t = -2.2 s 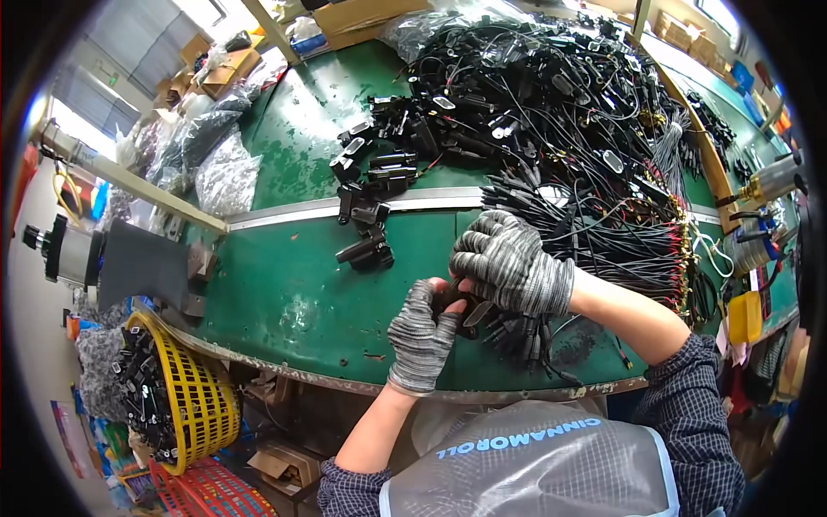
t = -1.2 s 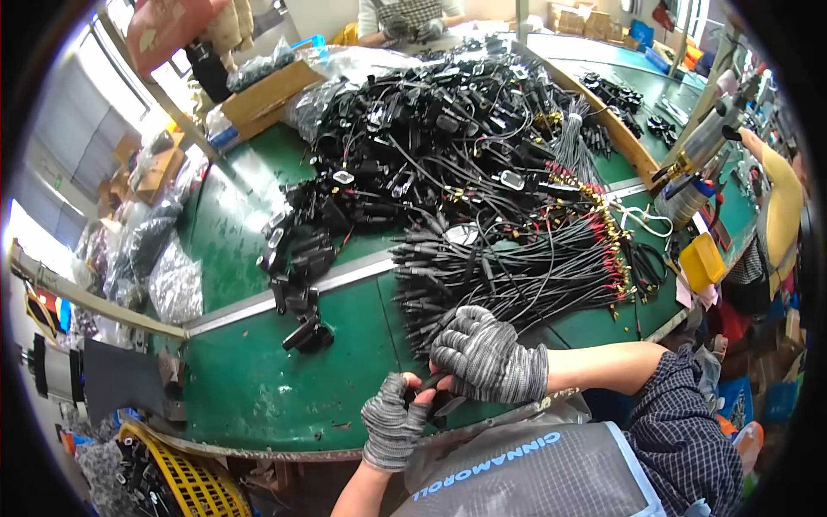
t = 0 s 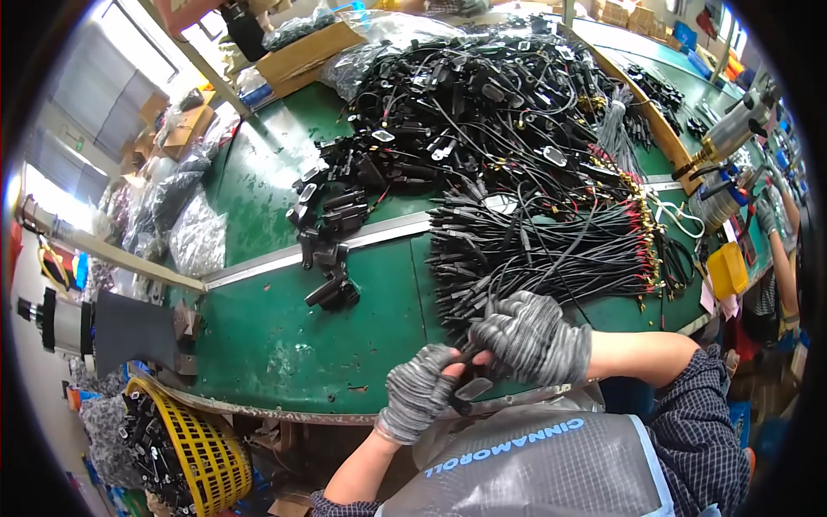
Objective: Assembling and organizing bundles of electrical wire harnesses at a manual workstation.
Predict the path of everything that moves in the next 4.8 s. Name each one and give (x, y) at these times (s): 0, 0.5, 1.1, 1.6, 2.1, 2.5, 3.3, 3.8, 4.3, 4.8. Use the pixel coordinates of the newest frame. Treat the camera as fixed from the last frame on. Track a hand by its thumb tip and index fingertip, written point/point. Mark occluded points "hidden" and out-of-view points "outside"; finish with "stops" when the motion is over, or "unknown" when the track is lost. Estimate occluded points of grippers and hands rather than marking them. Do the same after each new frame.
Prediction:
black plastic housing with clear lens: (472, 386) (452, 400) stops
black plastic housing with clear lens: (333, 292) (333, 292) (372, 297) (393, 325) (432, 344) (453, 355) (426, 352) (410, 349) (393, 362) (393, 362)
black plastic housing with clear lens: (328, 256) (328, 256) (328, 256) (328, 256) (328, 256) (328, 256) (328, 256) (328, 256) (328, 256) (424, 301)
black cable with brass terminals: (499, 278) (540, 350) stops
black cable with brass terminals: hidden (555, 233) (576, 235) (526, 282) (492, 312) (561, 298) (575, 273) (495, 308) (466, 312) (466, 312)
black cable with brass terminals: hidden hidden hidden hidden hidden hidden hidden hidden (536, 211) (500, 270)
left hand: (456, 362)/(452, 353) (411, 344)/(397, 334) (375, 305)/(363, 274) (382, 329)/(375, 314) (433, 350)/(425, 330) (446, 348)/(437, 333) unknown
right hand: (482, 365)/(484, 334) (526, 222)/(537, 213) (584, 229)/(570, 222) (505, 279)/(510, 265) (462, 338)/(462, 319) (456, 346)/(454, 323) (450, 351)/(455, 327) (516, 314)/(509, 298) (541, 218)/(528, 208) (457, 293)/(466, 274)

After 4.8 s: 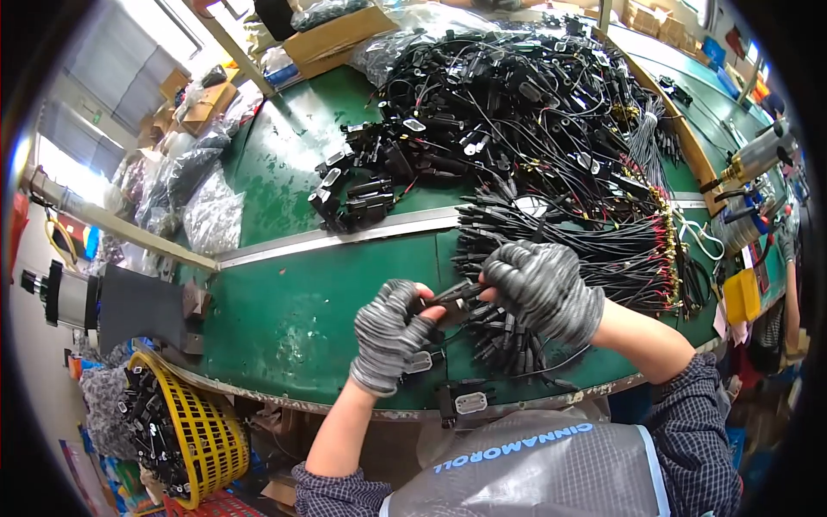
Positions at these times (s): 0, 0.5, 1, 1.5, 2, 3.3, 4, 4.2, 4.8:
black plastic housing with clear lens: (451, 302) (470, 337) (477, 356) (475, 366) (475, 368) (412, 325) stops
black plastic housing with clear lens: hidden hidden hidden hidden hidden (371, 200) (383, 280) (382, 281) (459, 342)
black cable with brass terminals: (530, 278) (544, 311) (546, 311) (570, 317) (574, 316) (505, 317) stops
black cable with brass terminals: hidden hidden hidden hidden hidden (547, 174) (687, 263) (599, 318) (569, 332)
left hand: (435, 307)/(423, 293) (453, 325)/(446, 315) (458, 330)/(452, 324) (463, 338)/(457, 332) (467, 338)/(459, 331) (362, 207)/(359, 198) (370, 282)/(377, 267) (374, 278)/(368, 271) (462, 341)/(455, 327)
right hand: (485, 298)/(495, 279) (497, 324)/(497, 304) (475, 339)/(478, 307) (476, 343)/(482, 321) (473, 343)/(479, 320) (514, 151)/(517, 163) (654, 259)/(655, 246) (523, 304)/(532, 284) (479, 342)/(485, 321)

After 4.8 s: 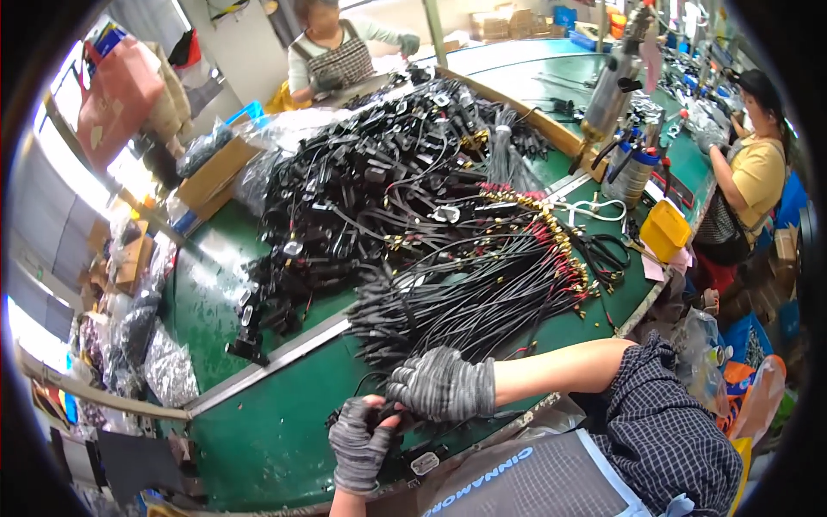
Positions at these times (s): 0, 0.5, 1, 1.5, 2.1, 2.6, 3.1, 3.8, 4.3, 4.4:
black plastic housing with clear lens: (392, 416) (412, 422) (415, 431) (336, 390) (318, 391) stops
black plastic housing with clear lens: hidden (276, 320) (276, 320) (276, 320) (279, 300) (284, 390) (334, 383) (371, 397) (389, 395) (388, 394)
black cable with brass terminals: (472, 375) (454, 371) (447, 364) (385, 348) (366, 346) stops
black cable with brass terminals: hidden hidden hidden (413, 282) (401, 245) (443, 231) (409, 338) (433, 344) stops
left hand: (394, 414)/(382, 405) (404, 409)/(396, 399) (405, 411)/(396, 402) (329, 380)/(325, 380) (299, 307)/(277, 293) (288, 390)/(274, 375) (317, 393)/(305, 386) (370, 401)/(356, 391) (385, 390)/(372, 379) (383, 389)/(369, 378)
right hand: (406, 411)/(405, 391) (412, 410)/(413, 390) (409, 409)/(407, 390) (385, 303)/(391, 293) (377, 253)/(371, 243) (427, 245)/(411, 217) (363, 374)/(357, 354) (387, 381)/(375, 363) stops

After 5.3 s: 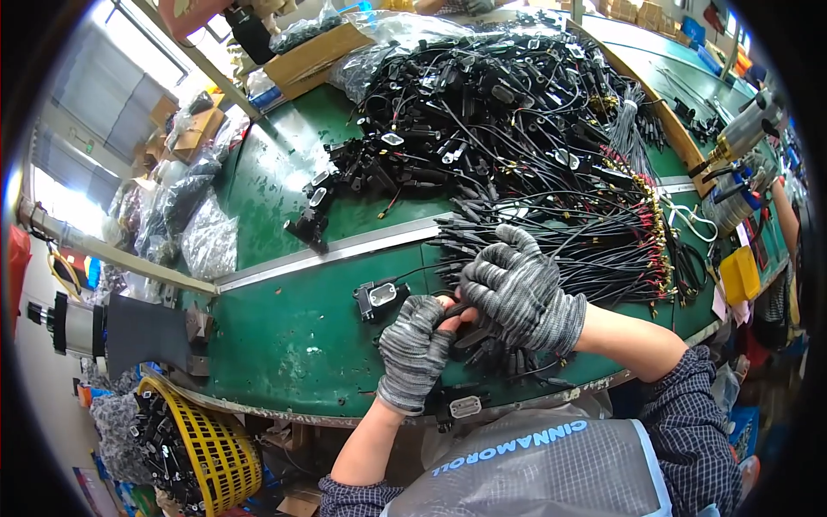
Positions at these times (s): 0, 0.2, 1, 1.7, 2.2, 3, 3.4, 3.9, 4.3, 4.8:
black plastic housing with clear lens: (472, 333) (467, 345) (471, 347) (469, 345) (416, 331) (340, 359) stops
black plastic housing with clear lens: (306, 231) (306, 231) (306, 231) (306, 231) (306, 231) (299, 242) (315, 304) (424, 320) (461, 330) (464, 331)
black cable with brass terminals: (530, 282) (524, 296) (526, 290) (524, 294) (481, 295) (412, 273) stops
black cable with brass terminals: hidden hidden hidden hidden hidden (502, 208) (560, 200) (532, 282) (537, 299) (528, 294)
left hand: (449, 318)/(448, 301) (446, 326)/(447, 311) (453, 325)/(449, 310) (455, 328)/(449, 309) (401, 324)/(394, 313) (311, 249)/(293, 246) (307, 301)/(297, 297) (405, 321)/(397, 307) (455, 334)/(444, 310) (459, 333)/(451, 311)
right hand: (464, 311)/(469, 290) (463, 322)/(465, 298) (468, 322)/(474, 300) (469, 328)/(471, 302) (458, 270)/(461, 253) (484, 212)/(493, 208) (521, 205)/(522, 197) (514, 276)/(520, 262) (494, 320)/(493, 299) (491, 326)/(483, 301)

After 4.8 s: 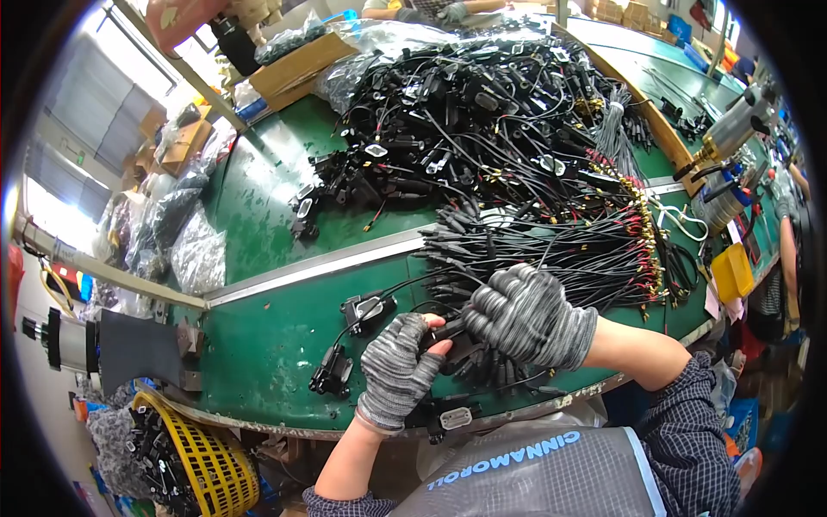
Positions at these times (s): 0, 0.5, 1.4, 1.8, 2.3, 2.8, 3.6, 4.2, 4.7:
black plastic housing with clear lens: (452, 343) (470, 348) (465, 353) (468, 360) (474, 369) (470, 368) (461, 368) (293, 331) (292, 336)
black cable with brass terminals: (517, 304) (530, 303) (510, 302) (499, 297) (496, 288) (489, 294) (482, 289) (384, 268) (378, 272)
black cable with brass terminals: hidden hidden hidden hidden hidden hidden hidden (509, 203) (480, 228)
left hand: (448, 344)/(439, 323) (448, 345)/(442, 329) (465, 345)/(456, 325) (467, 341)/(459, 325) (469, 349)/(461, 335) (471, 347)/(461, 333) (465, 340)/(456, 325) (286, 320)/(283, 315) (344, 194)/(358, 180)
right hand: (481, 336)/(471, 311) (501, 321)/(497, 305) (478, 340)/(478, 316) (472, 338)/(479, 317) (480, 344)/(484, 324) (477, 345)/(480, 326) (471, 340)/(477, 322) (482, 200)/(485, 193) (451, 230)/(459, 224)

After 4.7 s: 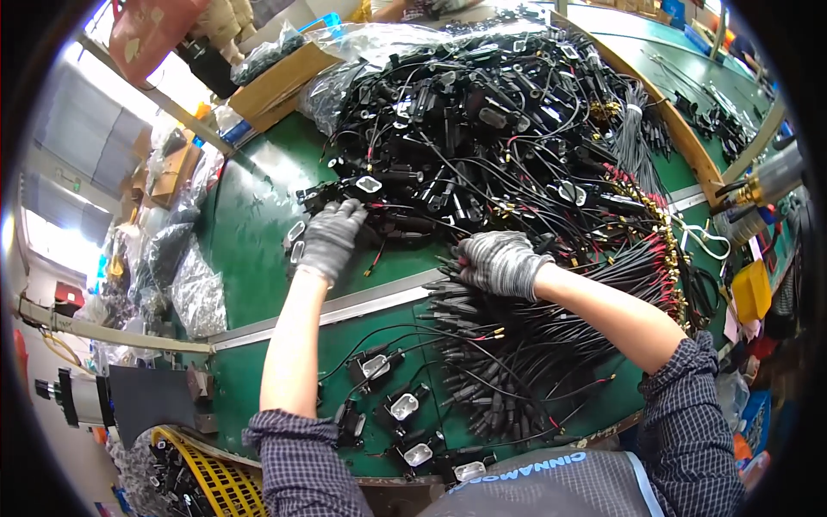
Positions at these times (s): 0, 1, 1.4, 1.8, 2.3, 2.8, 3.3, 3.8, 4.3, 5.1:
black plastic housing with clear lens: (339, 211) (474, 394) (487, 397) (500, 397) (499, 408) (496, 413) (488, 423) (488, 422) (328, 347) (336, 378)
black cable with brass terminals: (498, 265) (553, 346) (540, 346) (495, 324) (487, 328) (490, 325) (488, 328) (485, 328) (404, 277) (405, 282)
black cable with brass terminals: hidden hidden hidden hidden hidden hidden hidden hidden (553, 248) (654, 283)
left hand: (346, 227)/(360, 210) (463, 414)/(461, 393) (469, 405)/(465, 391) (484, 399)/(479, 382) (487, 401)/(479, 384) (487, 404)/(477, 384) (483, 408)/(474, 392) (480, 406)/(473, 391) (322, 336)/(318, 332) (319, 289)/(291, 268)
right hand: (465, 270)/(474, 260) (504, 401)/(502, 380) (515, 401)/(511, 379) (532, 386)/(532, 355) (493, 403)/(497, 378) (498, 412)/(494, 379) (492, 411)/(492, 387) (489, 408)/(494, 388) (524, 254)/(529, 241) (652, 295)/(642, 264)

